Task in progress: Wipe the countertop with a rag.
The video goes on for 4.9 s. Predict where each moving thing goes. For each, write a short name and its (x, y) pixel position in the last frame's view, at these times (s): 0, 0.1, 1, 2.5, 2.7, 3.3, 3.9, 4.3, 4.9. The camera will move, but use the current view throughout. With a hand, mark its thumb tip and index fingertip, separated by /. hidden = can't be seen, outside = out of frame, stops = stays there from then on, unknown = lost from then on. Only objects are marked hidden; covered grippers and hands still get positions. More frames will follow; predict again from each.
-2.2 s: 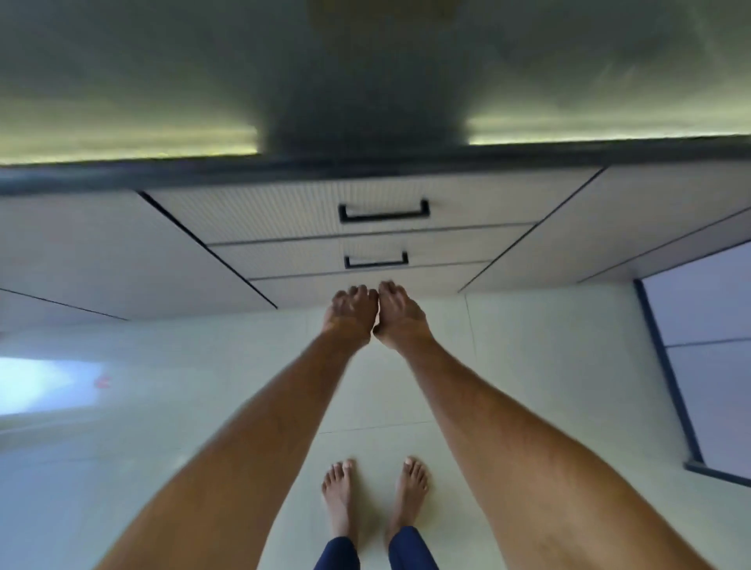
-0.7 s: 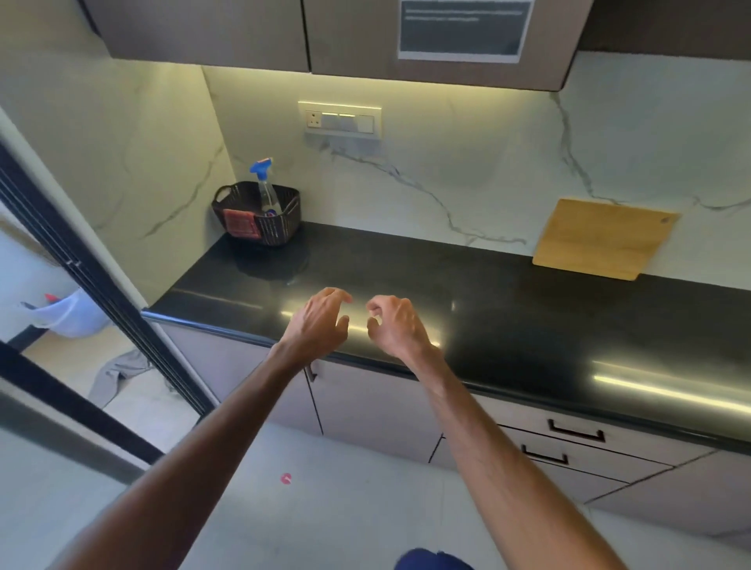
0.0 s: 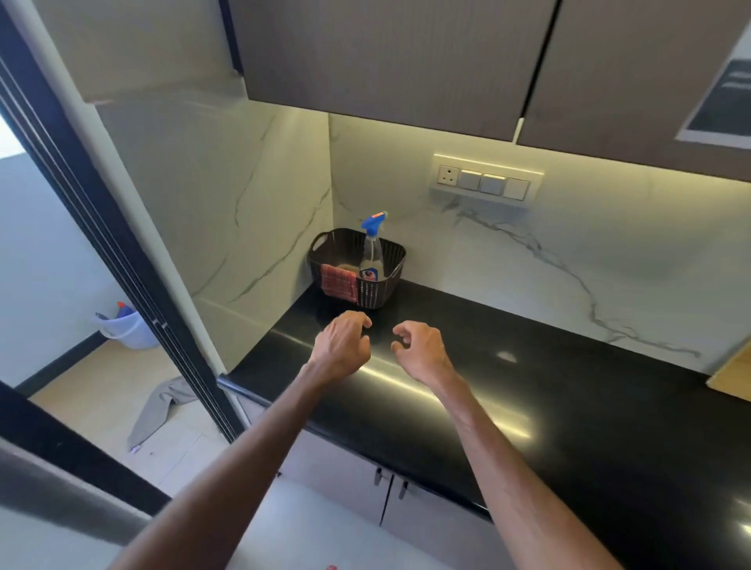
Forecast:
clear spray bottle with blue nozzle: (372, 253) (372, 253) (367, 254) (358, 316) (356, 337) (361, 395) (395, 414) (373, 426) (419, 511)
left hand: (362, 334)/(365, 318) (348, 315)/(351, 300) (335, 272)/(331, 277) (357, 339)/(357, 332) (356, 365)/(357, 359) (297, 366)/(299, 362) (305, 365)/(307, 367) (279, 356)/(284, 354) (322, 364)/(328, 360)
right hand: (393, 344)/(395, 326) (382, 326)/(386, 312) (361, 245)/(386, 242) (343, 267)/(343, 270) (338, 279)/(333, 289) (357, 325)/(349, 338) (408, 341)/(400, 356) (359, 358)/(356, 378) (420, 427)/(408, 445)

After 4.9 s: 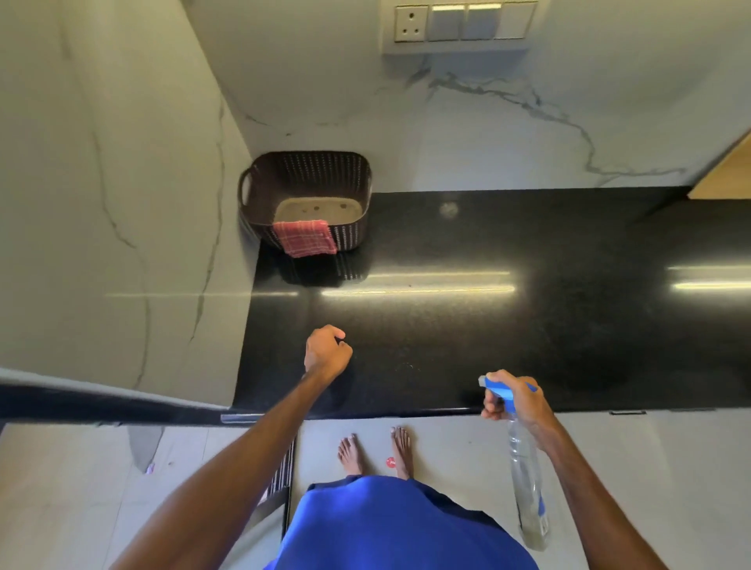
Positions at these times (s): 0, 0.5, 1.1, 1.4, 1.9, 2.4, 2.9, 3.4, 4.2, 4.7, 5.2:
clear spray bottle with blue nozzle: (524, 461) (506, 375) (553, 323) (665, 336) outside (703, 458) (722, 523) outside outside outside outside
left hand: (339, 346)/(342, 337) (385, 313)/(390, 304) (450, 287)/(454, 281) (542, 286)/(543, 285) (576, 298)/(572, 303) (505, 327)/(505, 330) (525, 347)/(517, 340) (654, 350)/(644, 343) outside outside outside
right hand: (490, 379)/(489, 406) (513, 296)/(496, 304) (602, 252)/(585, 258) (722, 260)/(698, 268) outside (695, 373)/(660, 382) outside/(743, 454) outside outside outside outside

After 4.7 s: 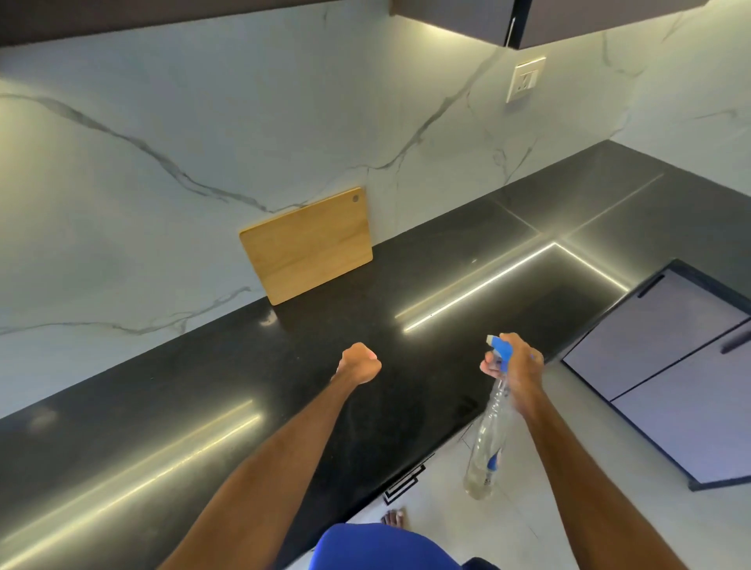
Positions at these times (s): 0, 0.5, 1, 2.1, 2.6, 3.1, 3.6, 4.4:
clear spray bottle with blue nozzle: (493, 423) (557, 467) (606, 434) (682, 332) (657, 247) (621, 235) (635, 259) (644, 292)
left hand: (370, 367)/(373, 369) (394, 365)/(394, 368) (432, 369)/(435, 373) (545, 277)/(540, 283) (551, 242)/(549, 247) (522, 240)/(516, 242) (519, 253)/(506, 255) (510, 287)/(500, 289)
right hand: (502, 342)/(497, 350) (524, 386)/(524, 409) (581, 361)/(567, 368) (697, 271)/(685, 280) (650, 188)/(642, 197) (586, 189)/(587, 196) (601, 213)/(600, 219) (621, 240)/(613, 248)

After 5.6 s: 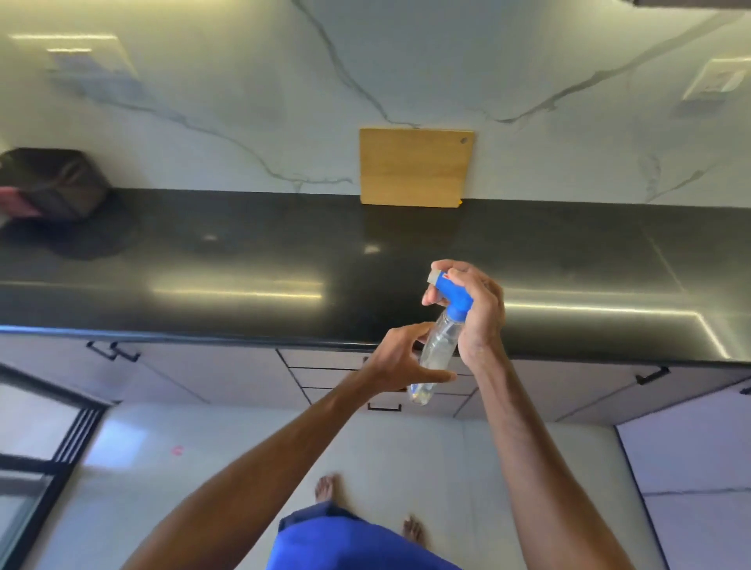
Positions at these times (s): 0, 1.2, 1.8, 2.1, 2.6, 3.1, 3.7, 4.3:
clear spray bottle with blue nozzle: (439, 343) (83, 243) (7, 148) (11, 150) (34, 169) stops
red checked rag: (14, 202) (14, 202) (21, 201) (29, 208) (26, 205) outside outside outside
left hand: (448, 374)/(436, 335) (49, 255)/(63, 246) outside outside outside outside outside outside
right hand: (440, 276)/(422, 274) (33, 227)/(42, 214) outside outside (3, 164)/(23, 148) outside outside outside

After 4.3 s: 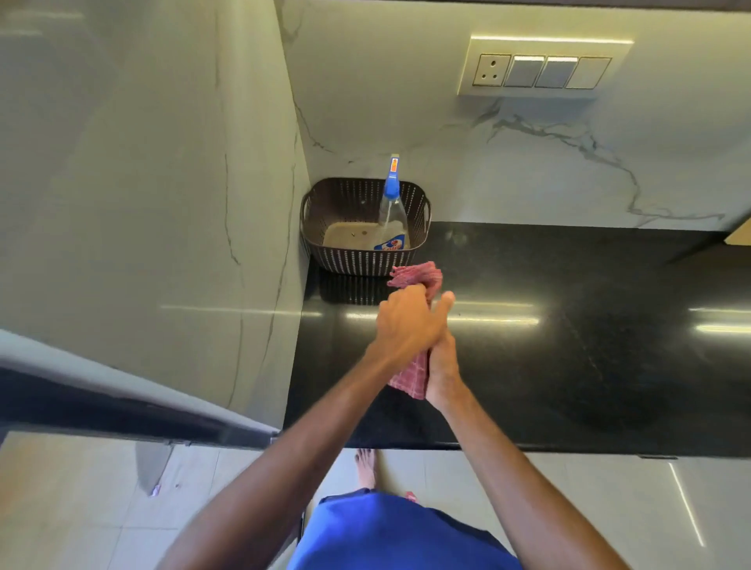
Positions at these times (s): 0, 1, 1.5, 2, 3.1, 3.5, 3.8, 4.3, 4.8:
red checked rag: (414, 333) (364, 341) (347, 360) (337, 400) (390, 333) (401, 391) (394, 361) (457, 359) (465, 270)
left hand: (449, 291)/(432, 316) (318, 360)/(318, 343) (300, 341)/(308, 333) (303, 345)/(312, 344) (326, 370)/(319, 351) (328, 375)/(321, 350) (326, 376)/(320, 349) (394, 353)/(390, 330) (403, 313)/(396, 291)
right hand: (427, 309)/(399, 314) (355, 347)/(348, 321) (322, 384)/(309, 360) (325, 428)/(304, 404) (378, 329)/(379, 304) (389, 396)/(381, 366) (368, 362)/(367, 334) (434, 368)/(425, 339) (435, 274)/(423, 254)

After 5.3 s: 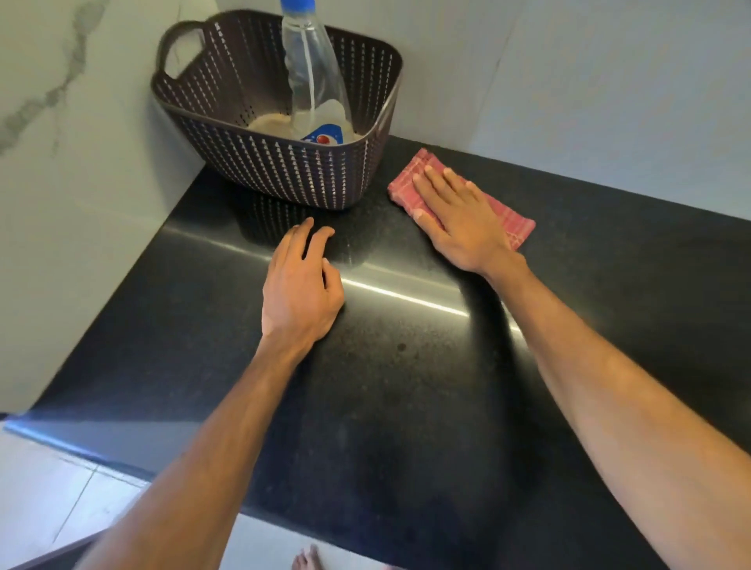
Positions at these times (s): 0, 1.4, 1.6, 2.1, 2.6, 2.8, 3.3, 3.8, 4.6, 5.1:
red checked rag: (460, 207) (545, 216) (560, 199) (672, 336) outside outside outside outside outside outside
left hand: (321, 261)/(321, 231) (483, 272)/(458, 233) (483, 270)/(459, 231) (528, 320)/(505, 278) (603, 428)/(595, 374) (608, 431)/(603, 377) (666, 350)/(658, 301) (690, 307)/(684, 264) outside outside
right hand: (419, 219)/(419, 185) (519, 220)/(508, 191) (535, 207)/(523, 180) (638, 337)/(630, 296) outside/(691, 544) outside/(721, 514) (718, 323)/(713, 283) outside/(743, 228) outside outside

